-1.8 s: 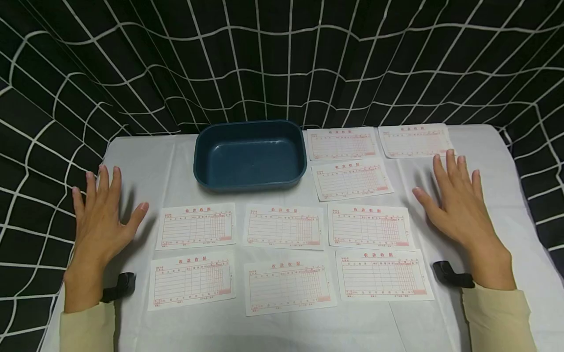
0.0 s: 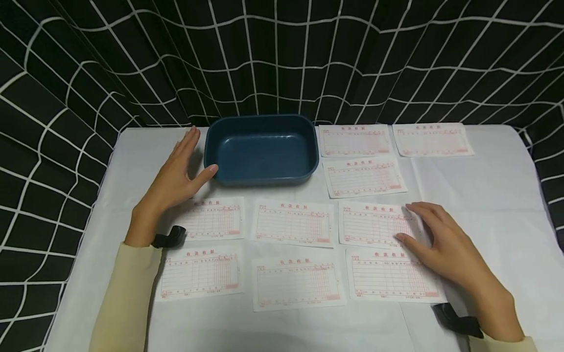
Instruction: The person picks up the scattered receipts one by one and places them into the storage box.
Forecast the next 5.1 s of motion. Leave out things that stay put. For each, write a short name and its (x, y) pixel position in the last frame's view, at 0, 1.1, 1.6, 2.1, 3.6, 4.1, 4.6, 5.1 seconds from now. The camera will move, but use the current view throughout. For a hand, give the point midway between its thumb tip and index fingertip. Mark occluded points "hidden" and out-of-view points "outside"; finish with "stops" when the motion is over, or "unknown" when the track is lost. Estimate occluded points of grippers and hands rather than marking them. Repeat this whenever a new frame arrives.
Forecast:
white receipt with red print: (379, 225) (380, 225) (379, 226) (379, 226) (372, 171) (334, 147) (293, 141) (275, 144)
left hand: (227, 152) (240, 151) stops
right hand: (402, 218) (407, 218) (407, 219) (408, 218) (411, 177) (372, 153) (333, 140) (310, 137)

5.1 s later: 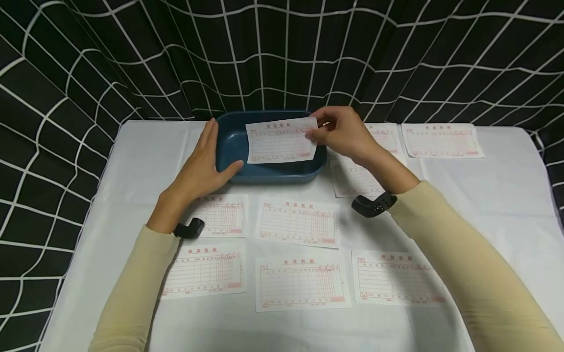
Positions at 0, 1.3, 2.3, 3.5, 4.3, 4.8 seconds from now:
white receipt with red print: (281, 141) (263, 160) stops
white receipt with red print: (402, 278) (402, 278) (402, 278) (399, 281) (399, 257) (393, 243)
right hand: (318, 134) (376, 207) (416, 248) (424, 268) (431, 261) (421, 245)

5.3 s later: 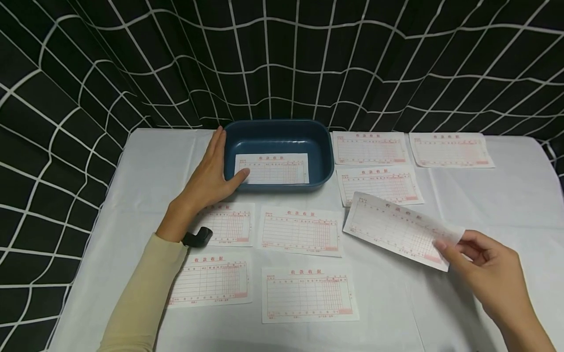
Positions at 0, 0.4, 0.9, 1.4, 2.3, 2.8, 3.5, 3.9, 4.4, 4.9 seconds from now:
white receipt with red print: (401, 231) (396, 206) (357, 175) (315, 154) (288, 164) (277, 167) stops
right hand: (437, 238) (431, 216) (395, 184) (355, 157) (336, 140) (342, 158) (332, 204) (329, 221) (330, 225) (329, 227)

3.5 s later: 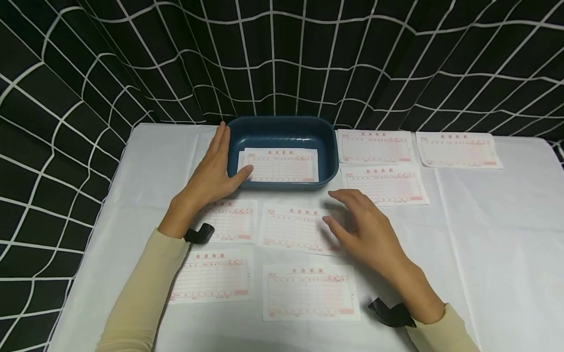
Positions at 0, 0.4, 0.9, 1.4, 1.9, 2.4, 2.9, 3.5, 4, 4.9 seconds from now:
white receipt with red print: (301, 229) (301, 229) (301, 229) (301, 231) (303, 227) (308, 220) (314, 202) (310, 161) (280, 151) (276, 164)
right hand: (336, 204) (332, 220) (334, 225) (332, 226) (337, 228) (345, 220) (356, 200) (352, 166) (323, 150) (294, 142)

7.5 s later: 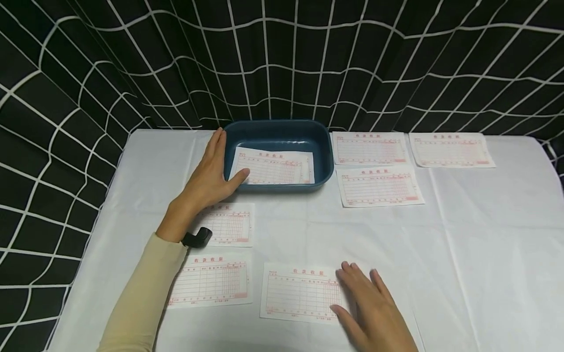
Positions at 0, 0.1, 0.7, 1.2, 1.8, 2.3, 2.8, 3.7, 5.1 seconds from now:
white receipt with red print: (308, 292) (308, 292) (307, 295) (309, 299) (320, 292) (331, 263) (339, 203) (289, 156) (280, 166)
right hand: (343, 278) (342, 278) (345, 283) (350, 286) (361, 276) (375, 250) (381, 204) (329, 148) (313, 168)

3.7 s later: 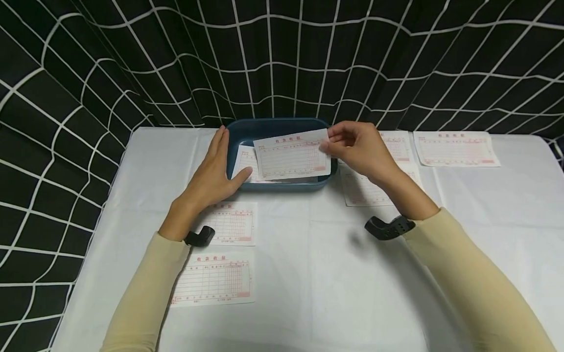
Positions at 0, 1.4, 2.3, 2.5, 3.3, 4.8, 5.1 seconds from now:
white receipt with red print: (293, 154) (283, 165) stops
right hand: (333, 146) (317, 167) (260, 213) (257, 212) (257, 214) (260, 224) (270, 221)

